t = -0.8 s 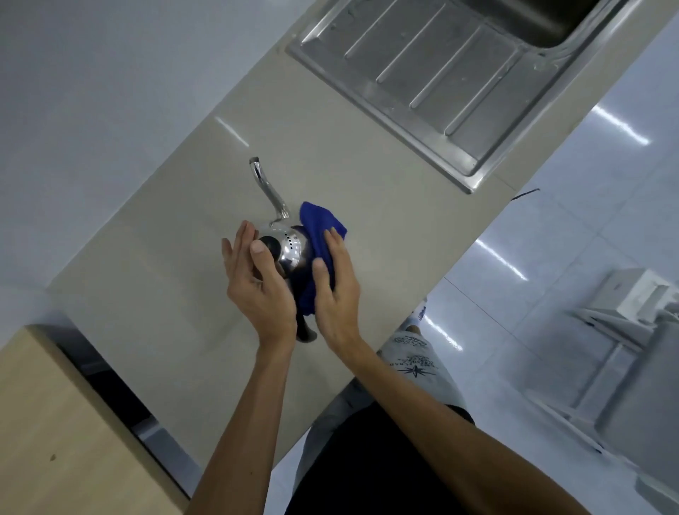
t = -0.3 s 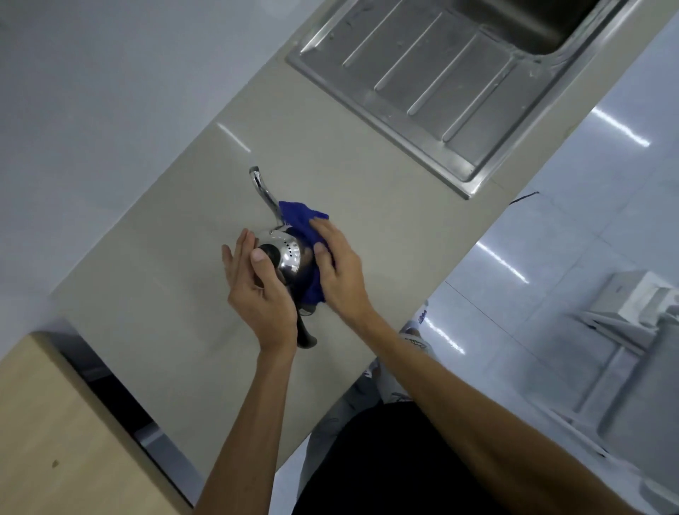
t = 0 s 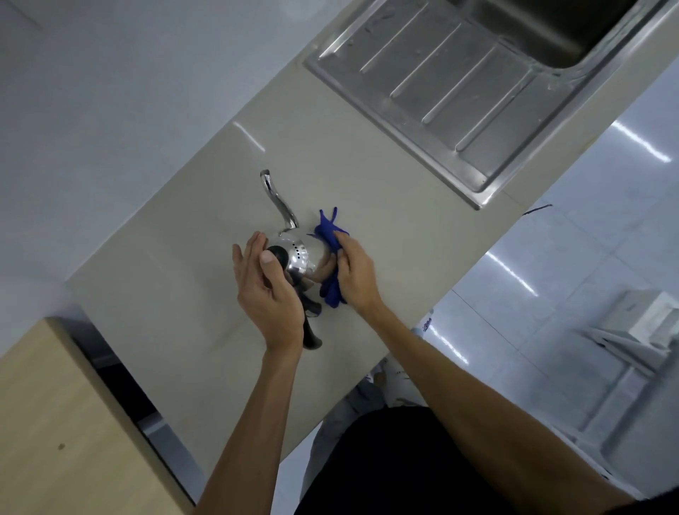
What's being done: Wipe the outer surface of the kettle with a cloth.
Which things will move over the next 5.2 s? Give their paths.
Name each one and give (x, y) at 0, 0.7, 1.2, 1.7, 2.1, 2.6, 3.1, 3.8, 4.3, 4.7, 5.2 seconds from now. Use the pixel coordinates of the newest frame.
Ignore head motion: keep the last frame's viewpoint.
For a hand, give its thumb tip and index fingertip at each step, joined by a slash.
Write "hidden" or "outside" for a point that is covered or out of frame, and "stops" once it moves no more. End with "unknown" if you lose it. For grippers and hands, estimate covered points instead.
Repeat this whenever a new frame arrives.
stainless steel gooseneck kettle: (300, 260) (317, 263) (284, 297) (275, 290) (281, 290) (279, 290) (280, 289) (278, 289) (277, 288) (284, 288) (283, 289)
blue cloth: (330, 251) (343, 214) (360, 306) (300, 280) (281, 264) (270, 266) (276, 263) (296, 264) (313, 277) (271, 251) (324, 279)
left hand: (261, 256)/(263, 240) (291, 243)/(273, 217) (248, 277)/(242, 246) (239, 270)/(217, 247) (237, 272)/(217, 248) (238, 269)/(215, 248) (237, 270)/(218, 249) (237, 271)/(223, 251) (238, 271)/(224, 251) (236, 275)/(222, 254) (237, 275)/(217, 254)
right hand: (342, 255)/(336, 238) (345, 204)/(335, 204) (367, 288)/(353, 281) (317, 264)/(301, 247) (290, 238)/(281, 246) (263, 246)/(254, 252) (281, 247)/(267, 250) (311, 252)/(301, 246) (325, 266)/(319, 255) (282, 239)/(278, 238) (327, 294)/(330, 268)

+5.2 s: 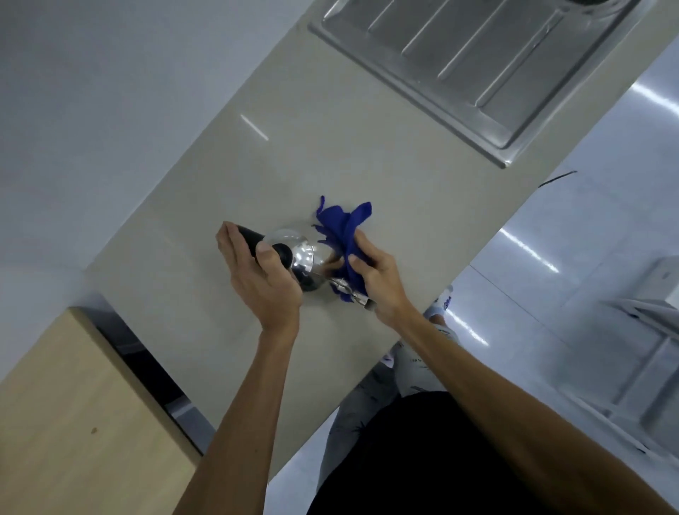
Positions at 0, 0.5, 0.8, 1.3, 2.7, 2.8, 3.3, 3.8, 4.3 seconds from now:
stainless steel gooseneck kettle: (301, 258) (303, 263) (306, 263) (308, 270) (284, 301) (285, 302) (262, 293) (197, 258) (185, 248)
blue cloth: (346, 240) (307, 226) (317, 219) (412, 133) (435, 149) stops
left hand: (253, 242)/(231, 225) (256, 243)/(231, 228) (257, 243)/(229, 227) (271, 238)/(260, 222) (253, 342)/(242, 317) (259, 346)/(246, 323) (230, 339)/(222, 332) (157, 302)/(150, 303) (141, 287)/(129, 287)
right hand: (347, 263)/(348, 238) (337, 253)/(319, 219) (341, 223)/(318, 209) (448, 143)/(424, 132) (303, 249)/(310, 248) (299, 249)/(307, 249) (282, 235)/(287, 238) (219, 206)/(224, 206) (214, 198)/(216, 199)

